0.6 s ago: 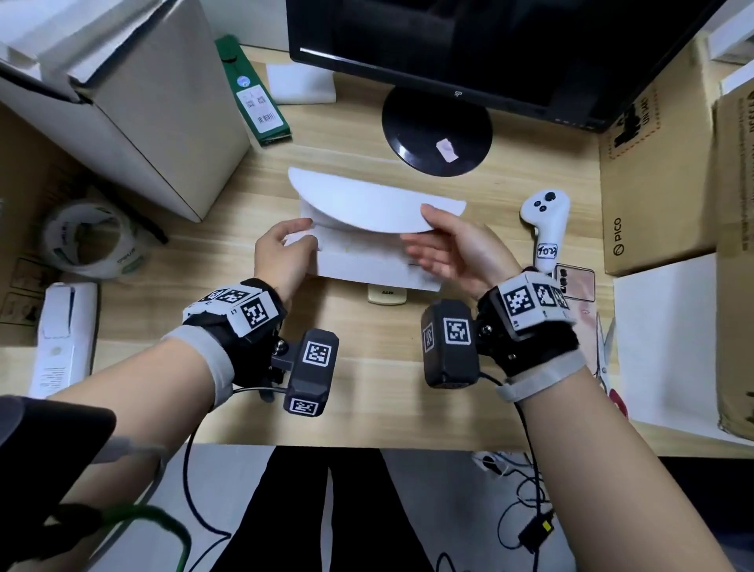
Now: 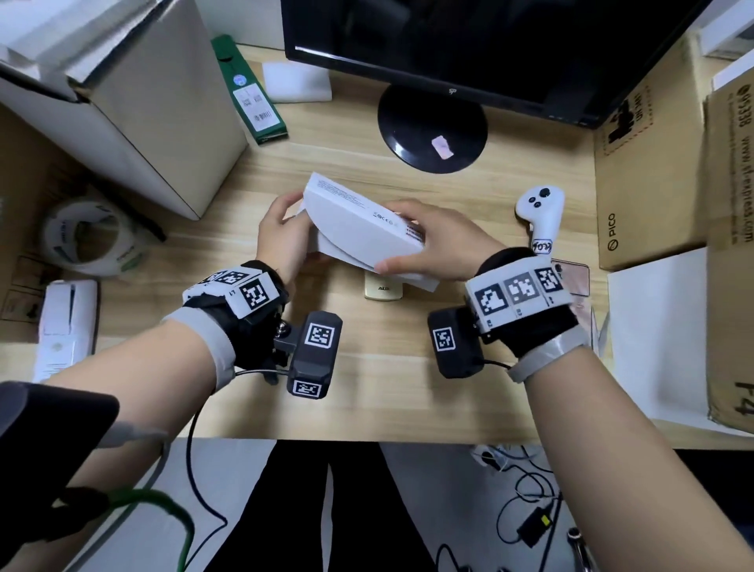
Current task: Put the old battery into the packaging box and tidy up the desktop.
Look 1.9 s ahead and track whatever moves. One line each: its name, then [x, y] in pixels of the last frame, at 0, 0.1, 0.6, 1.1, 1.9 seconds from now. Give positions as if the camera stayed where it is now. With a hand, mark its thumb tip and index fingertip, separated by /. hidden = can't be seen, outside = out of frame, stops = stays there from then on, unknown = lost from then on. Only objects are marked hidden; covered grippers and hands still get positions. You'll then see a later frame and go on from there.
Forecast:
white cardboard packaging box: [365, 233] [359, 226] [381, 209] [368, 222] [330, 249]
left hand: [318, 210]/[312, 188] [314, 198]/[296, 185] [372, 222]/[360, 210] [375, 200]/[388, 214] [325, 241]/[322, 240]
right hand: [375, 268]/[378, 214] [377, 287]/[377, 204] [373, 238]/[398, 198] [374, 215]/[394, 175] [368, 262]/[365, 260]

